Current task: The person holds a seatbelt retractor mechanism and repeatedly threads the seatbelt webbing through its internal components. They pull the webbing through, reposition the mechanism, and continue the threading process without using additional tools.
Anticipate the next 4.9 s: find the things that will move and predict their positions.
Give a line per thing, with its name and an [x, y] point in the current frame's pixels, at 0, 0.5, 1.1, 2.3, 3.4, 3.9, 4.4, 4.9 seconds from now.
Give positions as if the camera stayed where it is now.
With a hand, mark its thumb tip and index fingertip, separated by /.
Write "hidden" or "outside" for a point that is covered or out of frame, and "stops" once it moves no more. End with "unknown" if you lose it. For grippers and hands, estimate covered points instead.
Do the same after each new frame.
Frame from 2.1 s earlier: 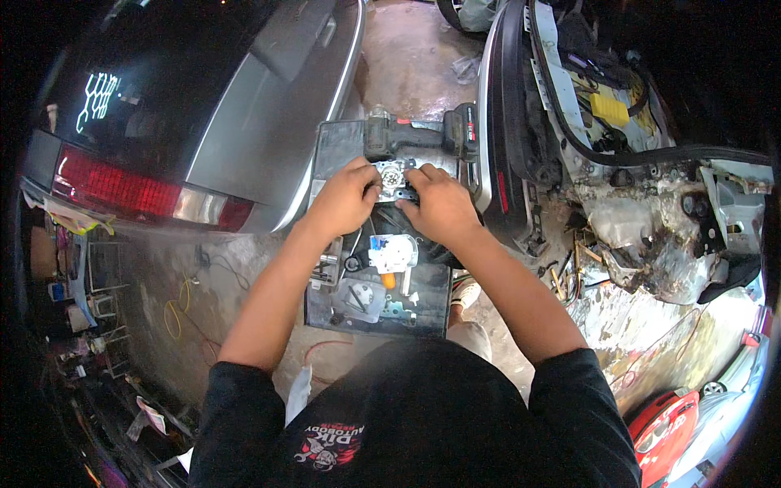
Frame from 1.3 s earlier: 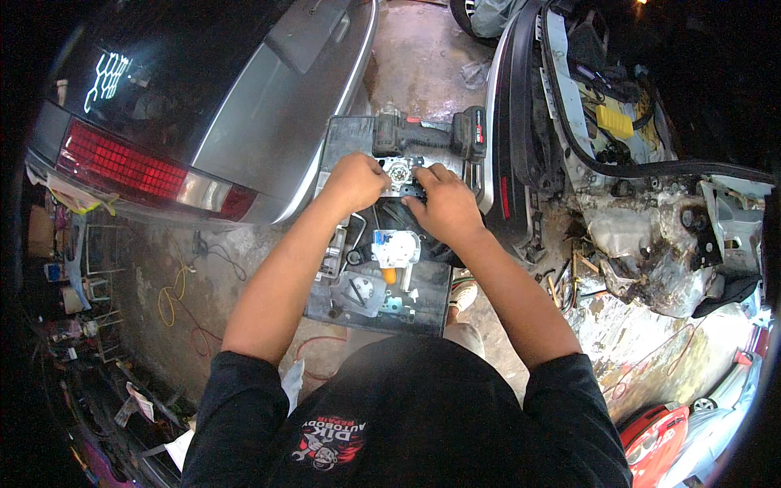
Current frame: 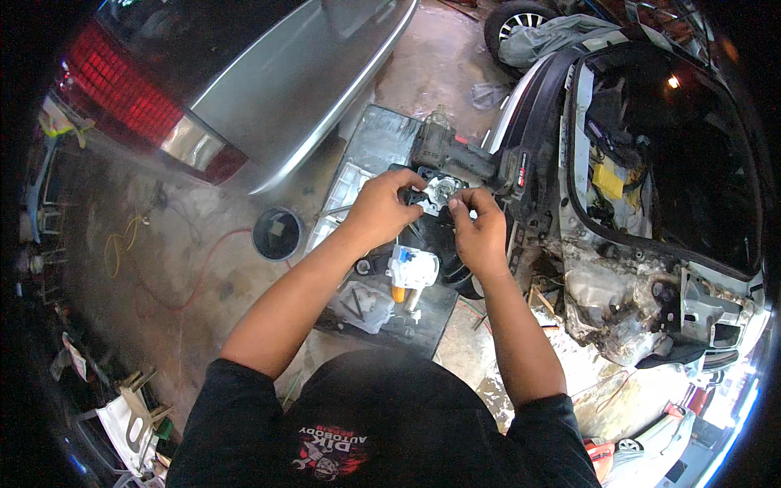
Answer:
seatbelt retractor mechanism: [439, 194] [440, 196] [445, 201] [384, 247] [379, 303] [368, 288] [344, 275] [351, 280]
black seatbelt webbing: [430, 234] [472, 231] [487, 244] [456, 263] [448, 312] [450, 285] [457, 282] [457, 283]
left hand: [418, 213]/[420, 184] [419, 217]/[434, 157] [428, 225]/[434, 169] [370, 290]/[372, 208] [354, 333]/[394, 270] [350, 322]/[374, 254] [334, 313]/[352, 233] [341, 316]/[360, 238]
right hand: [452, 204]/[455, 202] [486, 213]/[483, 217] [504, 247]/[502, 227] [463, 289]/[479, 282] [450, 320]/[452, 292] [461, 303]/[467, 286] [485, 290]/[494, 277] [476, 289]/[479, 279]

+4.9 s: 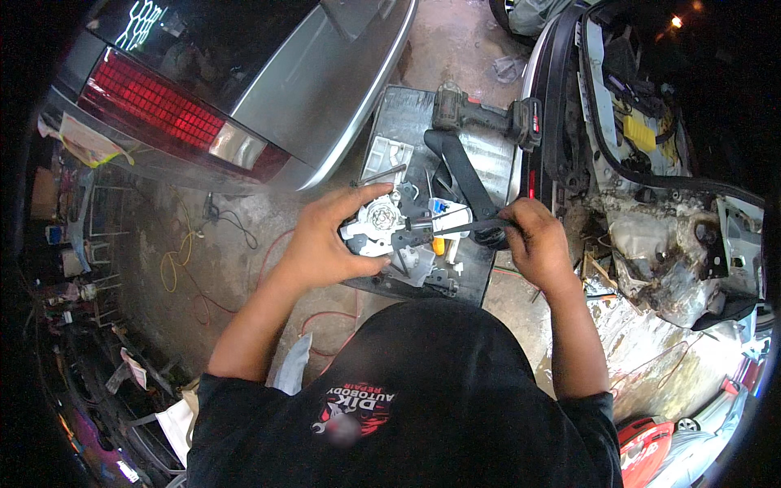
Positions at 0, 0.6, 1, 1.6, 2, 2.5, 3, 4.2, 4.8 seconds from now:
seatbelt retractor mechanism: [384, 224] [394, 230] [397, 235] [403, 223] [402, 222] [359, 216] [365, 232] [330, 245] [326, 254]
black seatbelt webbing: [486, 223] [490, 223] [480, 235] [484, 223] [488, 221] [503, 202] [496, 209] [449, 198] [401, 220]
left hand: [379, 261]/[387, 186] [385, 269]/[393, 191] [385, 269]/[396, 203] [390, 254]/[404, 195] [397, 253]/[401, 193] [357, 247]/[355, 186] [360, 262]/[360, 200] [332, 276]/[317, 215] [333, 286]/[317, 225]
right hand: [507, 231]/[507, 219] [518, 230]/[514, 214] [513, 237]/[505, 222] [515, 229]/[509, 214] [510, 228]/[510, 216] [559, 199]/[559, 191] [535, 205]/[535, 196] [484, 191]/[490, 187] [438, 215]/[444, 208]

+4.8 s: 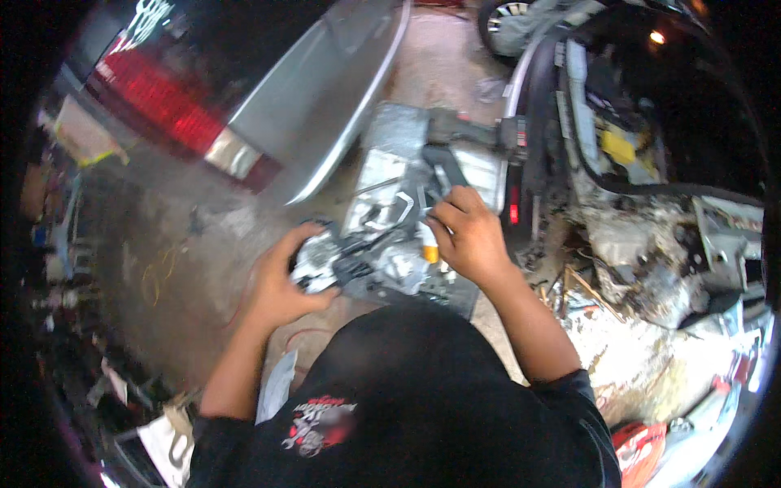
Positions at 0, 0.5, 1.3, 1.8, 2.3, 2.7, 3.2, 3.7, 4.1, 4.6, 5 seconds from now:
seatbelt retractor mechanism: [326, 260] [315, 263] [316, 268] [321, 268] [343, 256] [384, 211] [394, 239] [389, 253] [383, 237] [390, 264] [396, 279]
black seatbelt webbing: [409, 220] [411, 206] [401, 223] [373, 251] [418, 251] [475, 242] stops
small white plastic clip: [450, 275] [450, 275] [450, 275] [450, 275] [450, 275] [450, 275] hidden hidden hidden [454, 319] [438, 321]
left hand: [332, 292]/[317, 231] [321, 297]/[307, 231] [322, 299]/[307, 239] [327, 303]/[295, 215] [347, 286]/[324, 200] [383, 244]/[363, 164] [384, 274]/[386, 182] [378, 287]/[387, 197] [376, 276]/[376, 184] [381, 301]/[388, 225] [384, 311]/[395, 239]
right hand: [434, 223]/[440, 216] [443, 200]/[444, 187] [447, 213]/[452, 210] [417, 249]/[419, 235] [438, 268]/[444, 228] [462, 309]/[465, 291] [447, 289]/[453, 275] [454, 297]/[460, 277] [450, 277]/[456, 257] [456, 325]/[452, 311] [443, 330]/[431, 312]

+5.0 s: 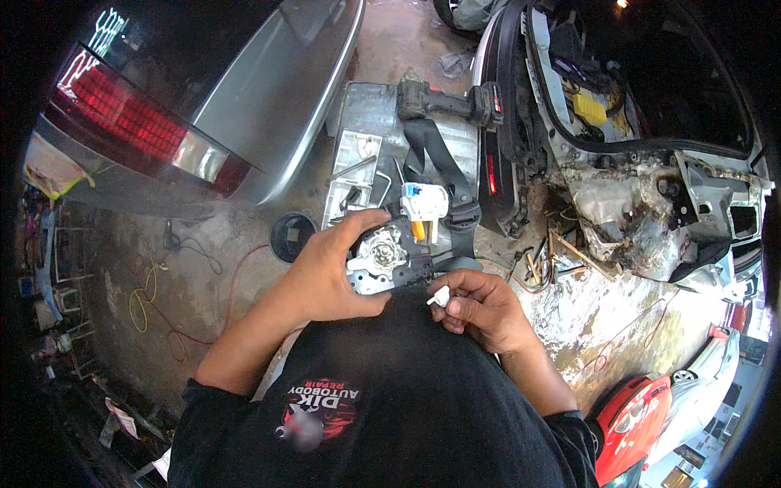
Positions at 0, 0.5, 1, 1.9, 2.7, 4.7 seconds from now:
seatbelt retractor mechanism: [388, 259] [383, 271] [387, 289] [391, 296] stops
small white plastic clip: [439, 296] [451, 297] [456, 266] [425, 266] [418, 269] [414, 272]
left hand: [379, 295]/[381, 216] [374, 314]/[380, 234] [374, 328]/[384, 248] [376, 329]/[391, 254] stops
right hand: [445, 306]/[429, 288] [455, 299]/[436, 284] [454, 277]/[450, 257] [425, 278]/[430, 256] [428, 286]/[428, 264] [414, 289]/[424, 266]

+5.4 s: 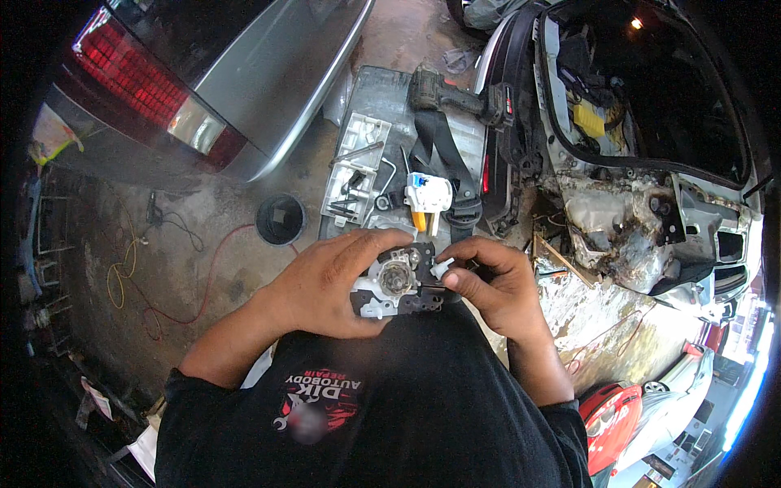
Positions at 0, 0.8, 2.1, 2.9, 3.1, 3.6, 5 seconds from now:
seatbelt retractor mechanism: [398, 282] [394, 282] [391, 288] [389, 284] [390, 283] [387, 282] [371, 285]
black seatbelt webbing: [458, 174] [458, 174] [458, 174] [458, 174] [458, 174] [458, 174] [443, 285]
small white plastic clip: [442, 268] [442, 265] [443, 273] [464, 258] [501, 249] [499, 265] hidden
left hand: [380, 316]/[403, 237] [379, 316]/[407, 243] [375, 323]/[397, 259] [372, 319]/[399, 251] [374, 315]/[401, 249] [374, 317]/[398, 248] [359, 323]/[374, 247]
right hand: [441, 277]/[440, 262] [445, 281]/[437, 252] [439, 291]/[442, 264] [462, 269]/[461, 251] [491, 254]/[488, 244] [482, 274]/[473, 244] [455, 280]/[466, 277]

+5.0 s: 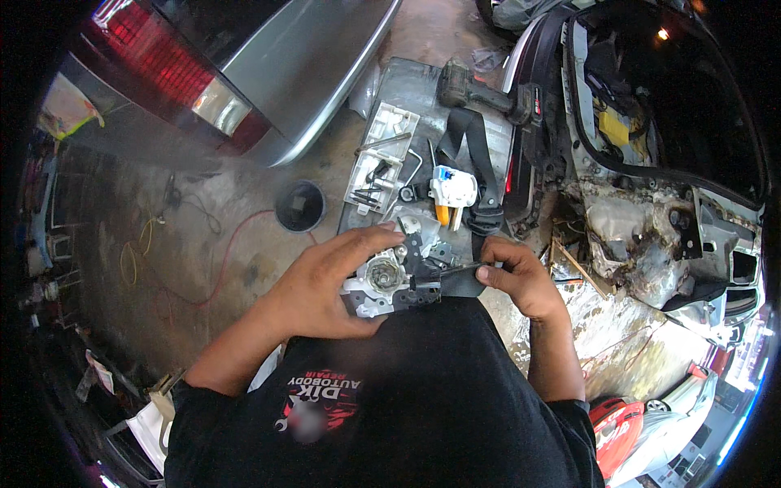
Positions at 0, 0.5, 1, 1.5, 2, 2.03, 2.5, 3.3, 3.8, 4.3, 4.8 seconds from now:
seatbelt retractor mechanism: [392, 274] [386, 277] [389, 275] [388, 278] [391, 279] [391, 279] [392, 280] [391, 277] [391, 278] [392, 282] [394, 290]
black seatbelt webbing: [464, 279] [461, 276] [464, 280] [461, 280] [458, 284] [457, 284] [460, 283] [462, 281] [463, 281] [457, 287] [455, 294]
left hand: [376, 312]/[398, 236] [375, 316]/[390, 238] [377, 302]/[383, 272] [364, 297]/[372, 277] [362, 292]/[378, 278] [362, 291]/[378, 279] [363, 291]/[379, 282] [366, 299]/[379, 280] [365, 298]/[374, 279] [363, 297]/[380, 284] [367, 308]/[388, 297]

